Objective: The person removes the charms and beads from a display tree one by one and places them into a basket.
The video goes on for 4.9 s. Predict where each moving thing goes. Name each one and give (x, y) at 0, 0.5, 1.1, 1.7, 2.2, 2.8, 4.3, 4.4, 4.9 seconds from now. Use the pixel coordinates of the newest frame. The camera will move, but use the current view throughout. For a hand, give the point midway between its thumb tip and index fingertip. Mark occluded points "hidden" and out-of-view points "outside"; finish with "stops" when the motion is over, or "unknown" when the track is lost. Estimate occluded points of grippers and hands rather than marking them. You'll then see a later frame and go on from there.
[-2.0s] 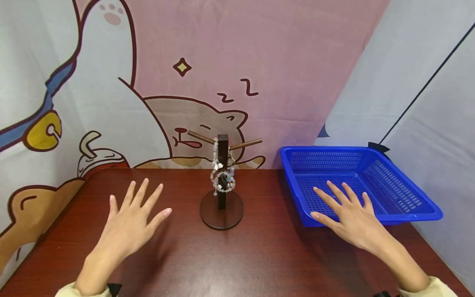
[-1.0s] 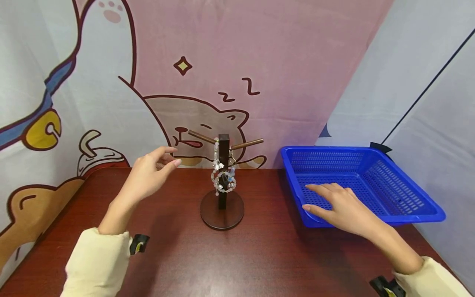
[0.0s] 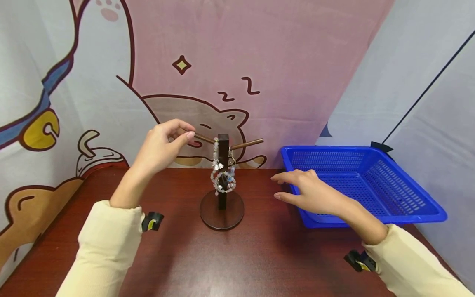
pale pink bead bracelet: (225, 181) (225, 181) (225, 181) (224, 182) (224, 182) (226, 184) (235, 194) (239, 192) (254, 190)
right hand: (279, 189) (254, 188) (240, 185) (237, 184) (237, 184) (238, 187) (248, 190) (250, 189) (263, 187)

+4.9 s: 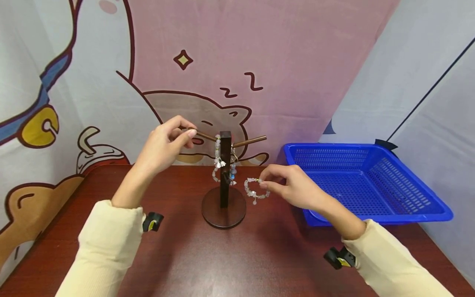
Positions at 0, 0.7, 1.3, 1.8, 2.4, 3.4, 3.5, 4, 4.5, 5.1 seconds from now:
pale pink bead bracelet: (257, 189) (288, 183) (320, 185) (328, 197) (323, 206) stops
right hand: (266, 186) (298, 180) (329, 183) (337, 196) (333, 207) (322, 186) (318, 184) (293, 178) (272, 176) (251, 171)

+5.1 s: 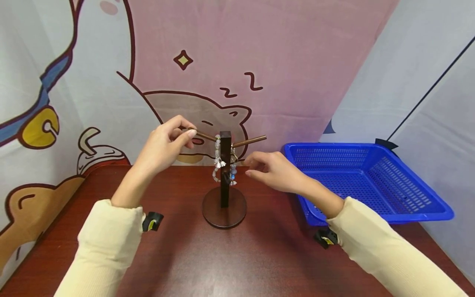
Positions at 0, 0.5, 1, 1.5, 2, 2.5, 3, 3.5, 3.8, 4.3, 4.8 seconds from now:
blue charm keychain with gold clasp: (234, 164) (234, 164) (234, 163) (234, 164) (236, 164) (241, 164) (245, 163) (252, 161) (252, 161) (258, 160) (263, 158)
right hand: (251, 171) (243, 165) (242, 165) (243, 165) (245, 167) (251, 166) (255, 165) (263, 163) (265, 163) (270, 160) (274, 160)

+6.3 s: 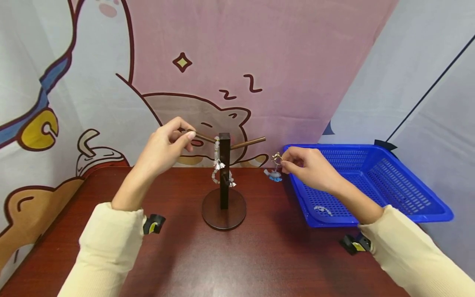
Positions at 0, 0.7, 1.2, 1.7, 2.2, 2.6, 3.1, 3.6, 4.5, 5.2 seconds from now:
blue charm keychain with gold clasp: (275, 167) (291, 180) (308, 187) (319, 195) (320, 206) stops
right hand: (287, 166) (305, 177) (321, 183) (333, 192) (332, 205) (332, 205) (319, 195) (306, 187) (290, 178) (275, 163)

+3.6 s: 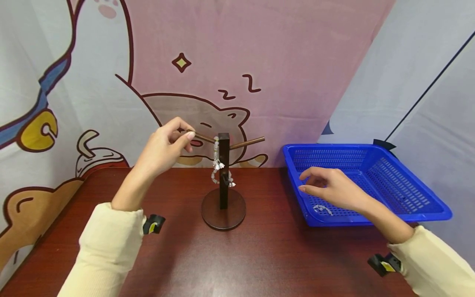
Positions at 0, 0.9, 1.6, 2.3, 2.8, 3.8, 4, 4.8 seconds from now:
left hand: (199, 134) (199, 134) (199, 134) (199, 133) (199, 134) (195, 134) (196, 148) (235, 184)
right hand: (305, 186) (289, 178) (274, 163) (264, 143) stops

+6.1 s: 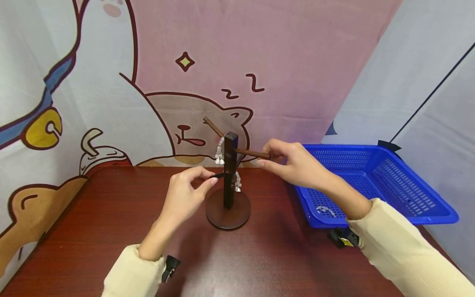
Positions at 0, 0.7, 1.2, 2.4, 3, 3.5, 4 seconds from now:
left hand: (220, 178) (209, 167) (206, 163) stops
right hand: (267, 164) (253, 175) (241, 179) (249, 186) (250, 197) (242, 196) (237, 195)

